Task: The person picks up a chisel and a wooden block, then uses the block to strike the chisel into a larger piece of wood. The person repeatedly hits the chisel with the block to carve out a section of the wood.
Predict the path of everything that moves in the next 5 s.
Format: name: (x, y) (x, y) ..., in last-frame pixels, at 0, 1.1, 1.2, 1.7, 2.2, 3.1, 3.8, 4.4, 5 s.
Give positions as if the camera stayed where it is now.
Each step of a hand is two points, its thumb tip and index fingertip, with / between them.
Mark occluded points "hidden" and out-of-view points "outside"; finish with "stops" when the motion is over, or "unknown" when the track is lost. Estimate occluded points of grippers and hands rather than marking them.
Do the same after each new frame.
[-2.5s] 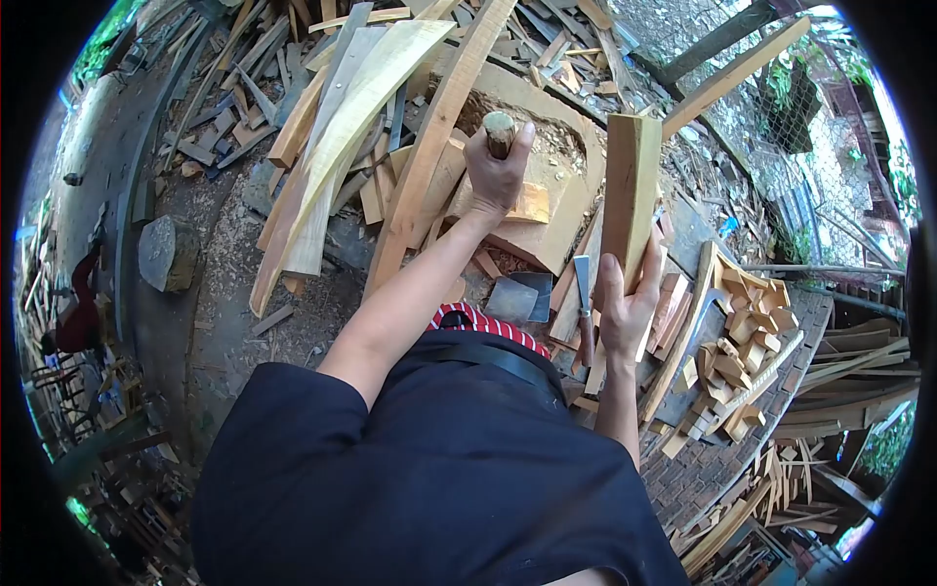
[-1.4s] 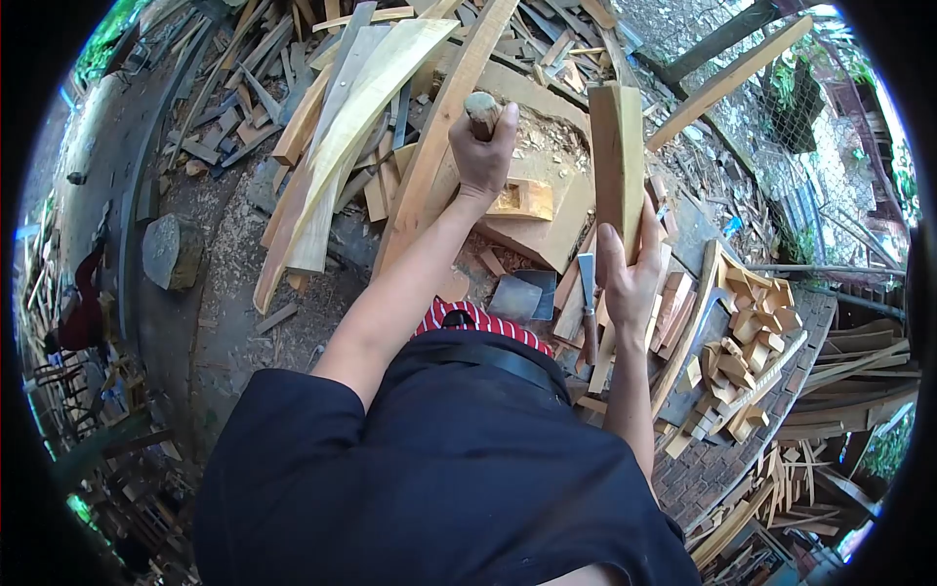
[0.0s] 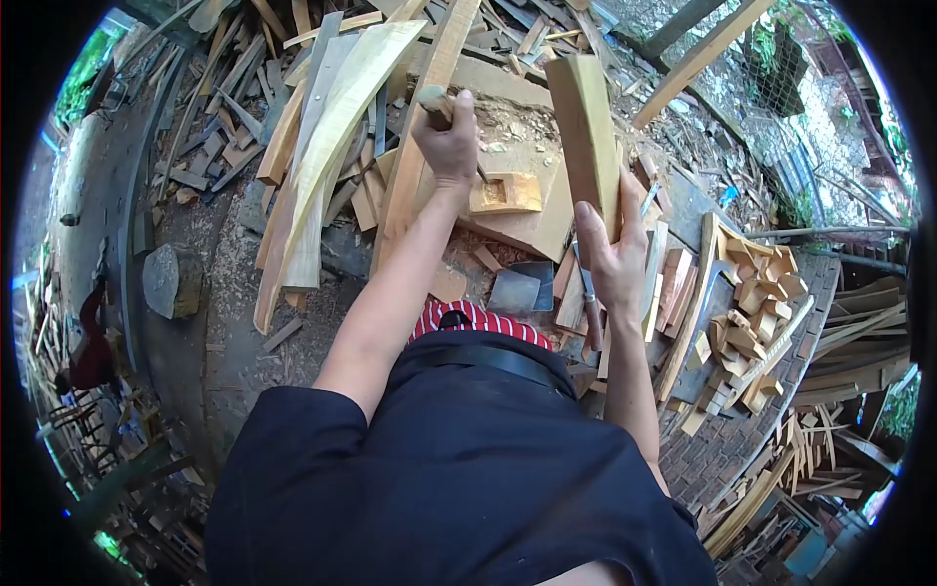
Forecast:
wooden-handled chisel: (447, 120) (549, 175) (551, 181) (451, 121) (459, 134) (500, 150) (462, 134) (470, 140) (526, 173)
long yellowish wooden block: (589, 144) (651, 109) (578, 128) (607, 140) (605, 144) (573, 82) (611, 150) (613, 156) (555, 135)
left hand: (466, 95)/(464, 115) (574, 168)/(553, 162) (574, 186)/(557, 176) (472, 101)/(474, 114) (479, 116)/(474, 121) (525, 142)/(514, 135) (487, 112)/(483, 125) (493, 118)/(494, 133) (561, 166)/(542, 164)
right hand: (581, 206)/(613, 165) (608, 186)/(659, 136) (580, 198)/(623, 145) (594, 210)/(632, 166) (597, 216)/(642, 165) (575, 179)/(623, 103) (605, 206)/(626, 175) (605, 208)/(627, 180) (574, 210)/(603, 152)

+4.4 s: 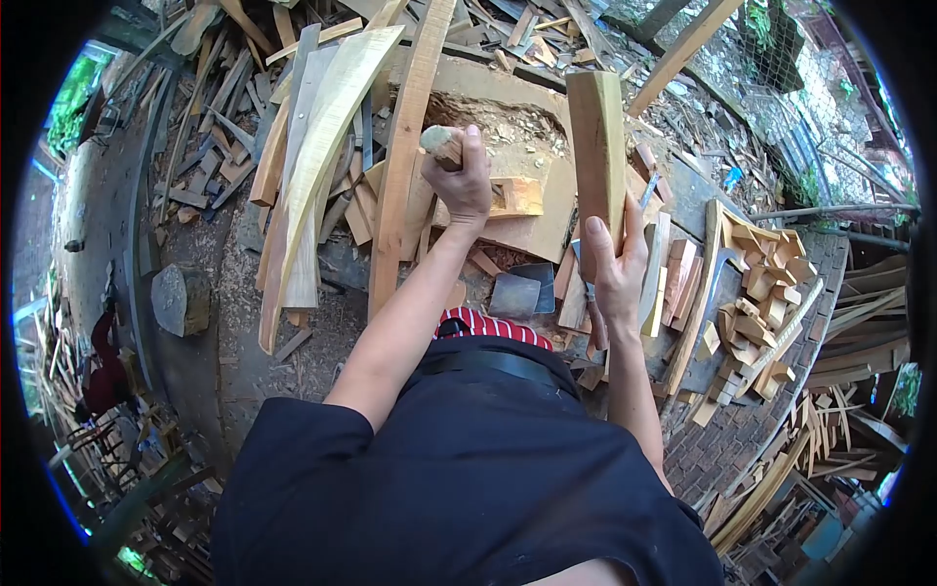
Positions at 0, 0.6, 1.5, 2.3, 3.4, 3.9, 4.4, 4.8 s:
wooden-handled chisel: (449, 154) (509, 185) (417, 148) (427, 158) (478, 173) (416, 155) (434, 153) (453, 157)
long yellowish wooden block: (599, 161) (533, 146) (549, 191) (553, 180) (513, 127) (569, 153) (564, 168) (496, 148)
left hand: (471, 129)/(474, 144) (545, 174)/(526, 173) (438, 114)/(438, 132) (450, 130)/(450, 146) (506, 154)/(490, 162) (427, 118)/(427, 137) (459, 127)/(455, 141) (484, 135)/(479, 144)
right hand: (592, 219)/(616, 184) (558, 225)/(587, 160) (553, 247)/(577, 205) (555, 237)/(579, 196) (534, 211)/(570, 132) (571, 214)/(599, 169) (566, 231)/(593, 187) (525, 226)/(547, 152)

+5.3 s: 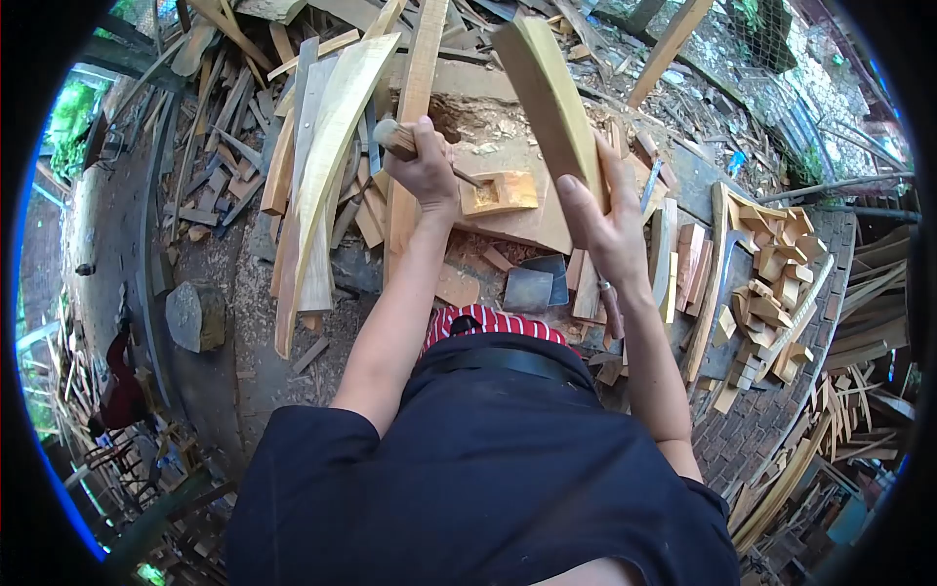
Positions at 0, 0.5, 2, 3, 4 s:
wooden-handled chisel: (414, 151) (435, 144) (432, 150) (432, 150) (465, 156)
long yellowish wooden block: (553, 117) (555, 153) (559, 166) (549, 161) (493, 125)
left hand: (425, 116)/(426, 132) (452, 116)/(451, 135) (449, 120)/(450, 140) (448, 121)/(446, 135) (498, 131)/(487, 130)
right hand: (561, 183)/(587, 129) (564, 206)/(584, 164) (563, 217)/(583, 176) (560, 214)/(579, 173) (524, 180)/(550, 110)

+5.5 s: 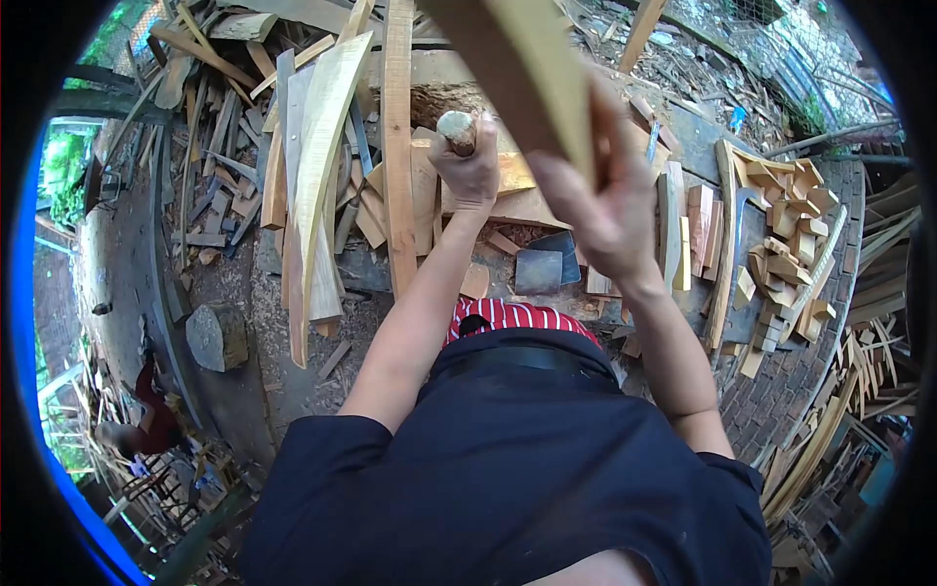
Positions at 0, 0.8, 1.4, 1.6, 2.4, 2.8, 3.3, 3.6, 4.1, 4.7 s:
wooden-handled chisel: (461, 141) (398, 138) (416, 140) (421, 143) (414, 146) (411, 143) (473, 159) (497, 153) (431, 96) (450, 85)
long yellowish wooden block: (524, 73) (562, 130) (551, 135) (545, 135) (485, 114) (547, 145) (457, 121) (464, 104) (582, 157) (601, 153)
left hand: (489, 119)/(485, 125) (401, 99)/(403, 121) (433, 110)/(436, 126) (440, 115)/(445, 130) (432, 115)/(437, 135) (419, 111)/(423, 128) (513, 132)/(497, 129) (529, 143)/(512, 137) (448, 76)/(452, 93) (477, 67)/(470, 81)
right hand: (536, 158)/(574, 54) (568, 186)/(588, 142) (564, 190)/(584, 145) (558, 190)/(577, 144) (518, 184)/(537, 106) (563, 200)/(583, 153) (512, 186)/(526, 101) (498, 173)/(516, 96) (585, 219)/(614, 168) (604, 207)/(624, 171)

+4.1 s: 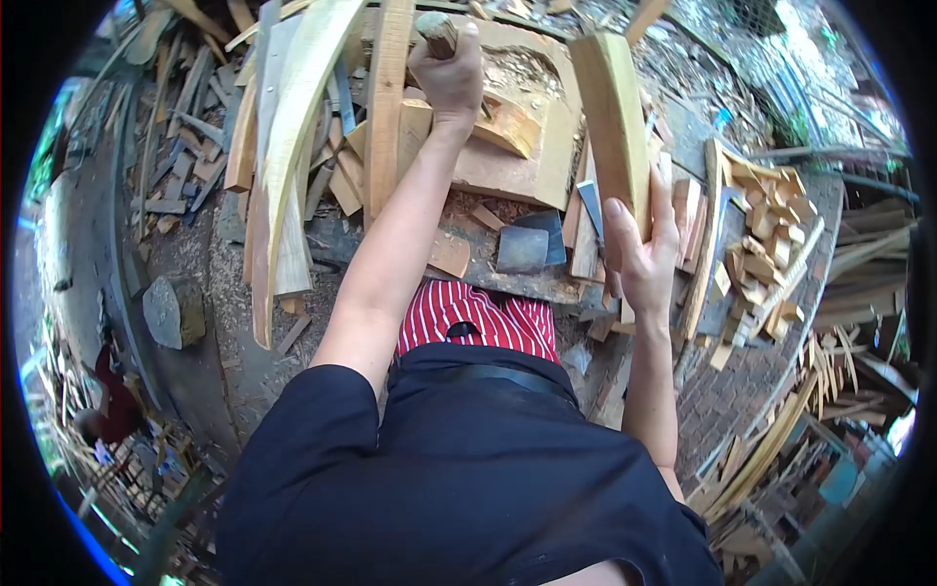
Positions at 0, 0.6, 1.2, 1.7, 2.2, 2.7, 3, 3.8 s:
wooden-handled chisel: (444, 48) (471, 38) (460, 40) (496, 62) outside (440, 131) (453, 15) (465, 43)
long yellowish wooden block: (615, 135) (627, 134) (590, 101) (541, 20) (617, 46) (618, 114) (626, 108) (605, 98)
small curved wood piece with a mortise: (501, 126) (501, 126) (501, 126) (501, 126) (501, 126) (510, 107) (507, 99) (507, 99)
left hand: (467, 30)/(467, 49) (503, 24)/(493, 37) (493, 24)/(482, 36) (530, 50)/(504, 71) outside (495, 138)/(466, 97) outside (498, 22)/(491, 51)
right hand: (613, 200)/(645, 152) (627, 190)/(645, 156) (591, 156)/(608, 128) (566, 93)/(593, 34) (620, 103)/(628, 75) (621, 156)/(632, 135) (625, 150)/(633, 128) (604, 141)/(617, 118)

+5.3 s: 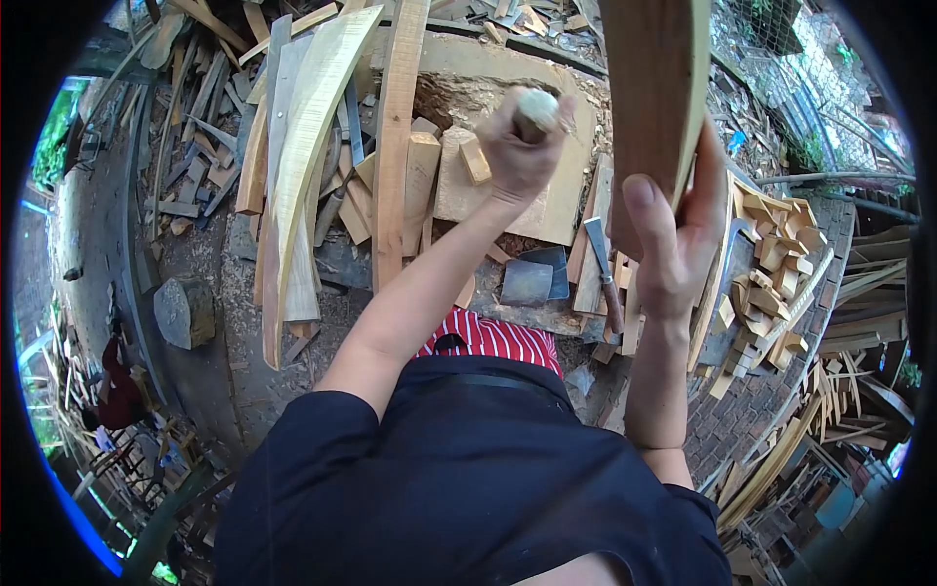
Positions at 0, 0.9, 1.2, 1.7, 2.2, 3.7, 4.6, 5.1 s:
wooden-handled chisel: (533, 123) (450, 89) (445, 97) (451, 95) (534, 121) (517, 105) (461, 93) (519, 111)
long yellowish wooden block: (656, 103) (611, 132) (610, 136) (605, 97) (552, 71) (605, 72) (610, 110) (583, 78)
left hand: (573, 103)/(546, 114) (481, 62)/(477, 87) (470, 67)/(468, 87) (476, 68)/(474, 87) (567, 114)/(546, 112) (557, 97)/(529, 102) (488, 70)/(485, 91) (549, 104)/(531, 109)
right hand: (630, 177)/(686, 95) (608, 199)/(637, 153) (607, 203)/(635, 158) (607, 181)/(640, 129) (577, 149)/(609, 73) (593, 106)/(628, 26) (619, 170)/(639, 134) (556, 137)/(594, 50)

